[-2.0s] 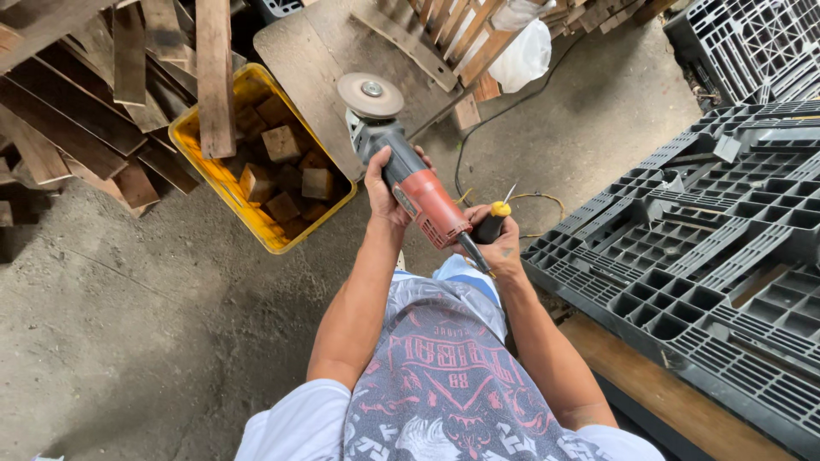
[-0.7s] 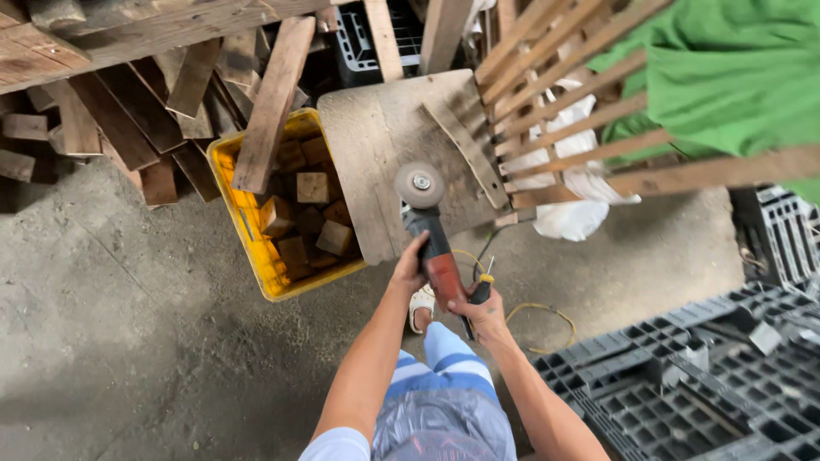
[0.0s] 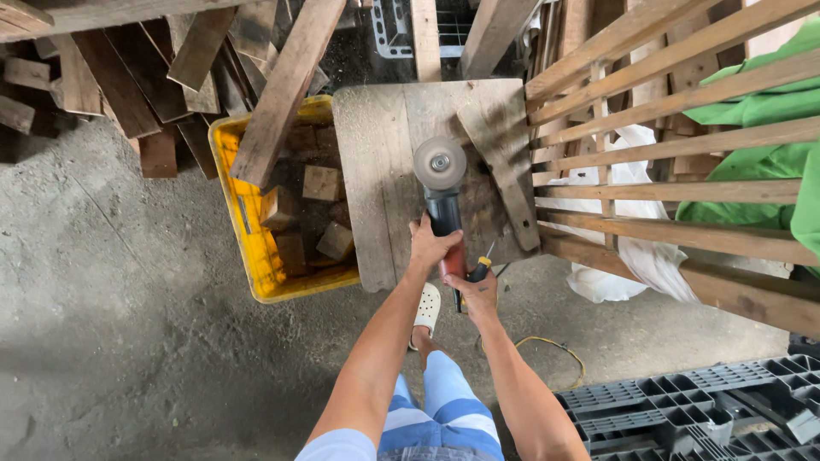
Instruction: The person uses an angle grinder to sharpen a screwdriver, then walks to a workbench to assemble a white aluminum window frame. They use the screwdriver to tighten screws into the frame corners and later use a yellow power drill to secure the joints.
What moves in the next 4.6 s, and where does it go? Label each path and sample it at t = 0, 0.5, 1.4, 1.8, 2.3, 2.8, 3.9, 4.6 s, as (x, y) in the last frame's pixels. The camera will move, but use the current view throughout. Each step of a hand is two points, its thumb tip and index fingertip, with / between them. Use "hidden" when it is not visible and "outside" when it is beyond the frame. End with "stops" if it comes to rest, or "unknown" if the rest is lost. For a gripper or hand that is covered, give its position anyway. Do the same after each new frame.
red and black angle grinder: (445, 211) (442, 210) (404, 238) (404, 238) hidden hidden hidden hidden
black and yellow screwdriver: (479, 270) (500, 287) outside outside outside outside outside outside
left hand: (464, 232)/(425, 205) (460, 233)/(421, 209) outside outside outside outside outside outside
right hand: (443, 273)/(458, 263) (470, 282)/(485, 283) outside outside outside outside outside outside

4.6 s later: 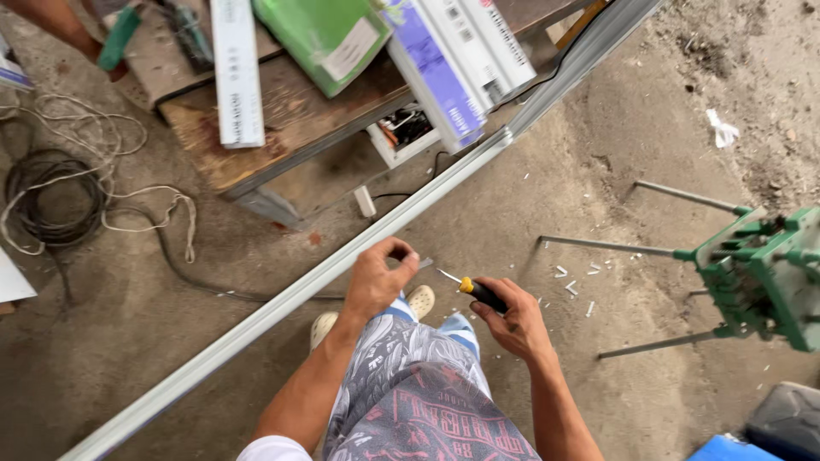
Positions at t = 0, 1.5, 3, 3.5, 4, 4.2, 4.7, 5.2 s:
black and yellow screwdriver: (480, 292) (725, 36) outside outside outside outside outside outside
white aluminum window frame: (372, 234) (372, 234) hidden outside outside outside outside outside
left hand: (417, 253)/(412, 250) outside unknown
right hand: (474, 301)/(477, 278) (735, 50)/(719, 31) outside outside outside outside outside outside

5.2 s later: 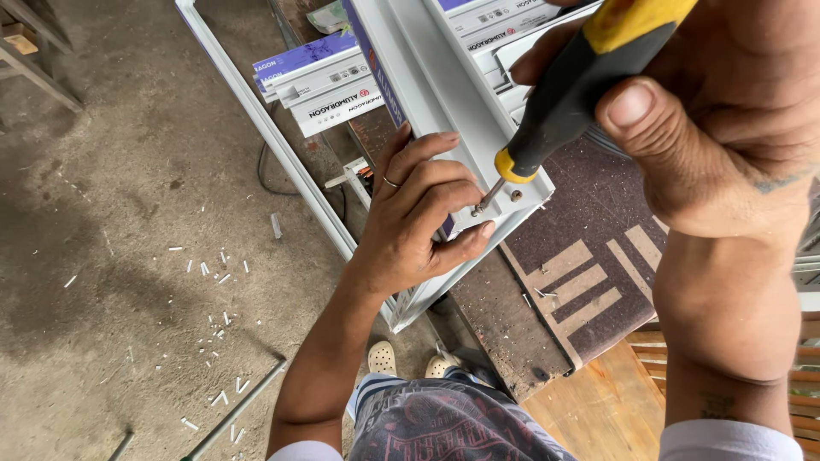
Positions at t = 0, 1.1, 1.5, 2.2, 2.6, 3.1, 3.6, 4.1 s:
black and yellow screwdriver: (565, 93) (560, 104) (553, 118) (581, 129) (564, 122) (560, 116) (584, 105) (579, 132)
left hand: (495, 227)/(476, 201) (494, 215)/(466, 204) (493, 212)/(468, 204) (489, 215)/(475, 196) (492, 201)/(475, 203) (505, 210)/(476, 197) (514, 211)/(475, 196) (509, 208)/(476, 199)
right hand: (625, 108)/outside (637, 69)/outside (662, 54)/outside (681, 79)/(663, 31) (642, 68)/(628, 7) (614, 39)/(581, 44) (657, 17)/outside (682, 16)/(553, 61)

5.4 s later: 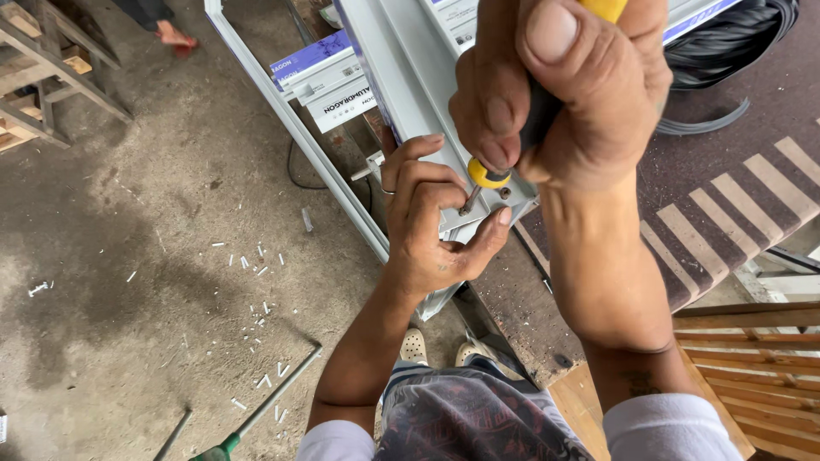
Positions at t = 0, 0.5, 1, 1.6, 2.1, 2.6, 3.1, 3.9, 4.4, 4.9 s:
black and yellow screwdriver: (536, 115) (537, 116) (487, 153) (545, 128) (509, 137) (554, 78) (547, 124) (541, 125) (521, 124) (508, 148)
white aluminum window frame: (416, 96) (405, 99) (410, 99) (416, 101) (423, 99) (394, 73) (414, 98) (420, 96) (419, 98) (421, 105)
left hand: (504, 206)/(464, 203) (503, 206)/(463, 204) (509, 199)/(463, 201) (499, 196)/(471, 200) (494, 191)/(485, 182) (496, 201)/(485, 178) (496, 192)/(481, 181) (497, 192)/(486, 189) stops
right hand: (562, 7)/(523, 40) outside/(531, 17) (554, 82)/(507, 65) (614, 69)/(541, 83) (575, 72)/(505, 116) (555, 101)/(495, 105) (617, 60)/(541, 78) (667, 8)/(527, 82) (685, 70)/(564, 108) (665, 3)/(605, 74)

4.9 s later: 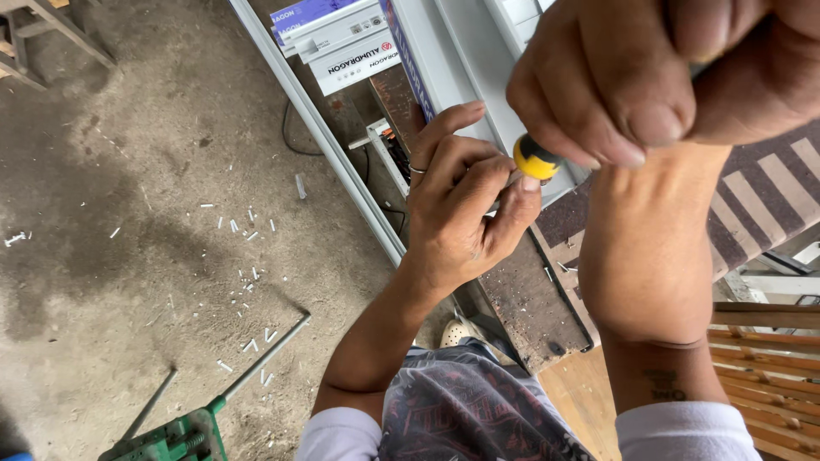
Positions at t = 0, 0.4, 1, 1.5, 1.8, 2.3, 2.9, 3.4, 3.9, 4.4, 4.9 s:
black and yellow screwdriver: (564, 128) (560, 130) (568, 112) (636, 103) (624, 97) (587, 121) (572, 131) (581, 133) (611, 91) (627, 110) (655, 100)
white aluminum window frame: (455, 70) (456, 68) (452, 64) (454, 60) (452, 56) (449, 55) (454, 60) (453, 60) (446, 52) (456, 49) (448, 52)
left hand: (533, 175)/(517, 174) (539, 179)/(521, 173) (542, 170)/(511, 166) (540, 176)/(517, 172) (542, 176)/(517, 172) (529, 175)/(513, 177) (551, 186)/(511, 180) (550, 188)/(515, 180) (536, 182)/(516, 176) (541, 189)/(513, 178) (534, 183)/(510, 168)
right hand: outside/(706, 47) outside/(697, 80) (680, 8)/(582, 56) outside/(673, 45) outside/(658, 37) outside/(687, 50) outside/(705, 79) outside/(677, 64) outside/(631, 31) outside/(619, 57) (759, 51)/(672, 82)

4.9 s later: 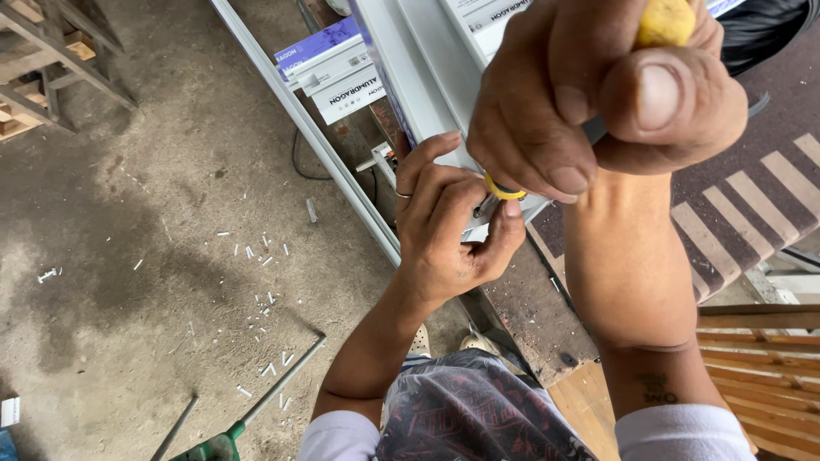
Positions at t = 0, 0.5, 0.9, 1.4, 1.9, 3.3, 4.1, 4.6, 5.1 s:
black and yellow screwdriver: (577, 128) (579, 108) (539, 130) (537, 101) (588, 107) (523, 106) (586, 110) (495, 144) (516, 144)
white aluminum window frame: (423, 83) (422, 79) (426, 78) (421, 74) (421, 80) outside outside outside outside
left hand: (513, 198)/(490, 185) (525, 196)/(491, 185) (524, 199)/(490, 188) (518, 197)/(483, 193) (535, 208)/(493, 205) (616, 97)/(591, 84) (598, 27)/(571, 14) (542, 44)/(543, 42) (562, 45)/(569, 80)
right hand: (647, 86)/(593, 111) (648, 48)/(594, 89) (576, 53)/(545, 56) outside/(507, 61) outside/(590, 66) (415, 236)/(555, 171) (419, 222)/(557, 177) (422, 231)/(550, 173) (427, 232)/(552, 176)

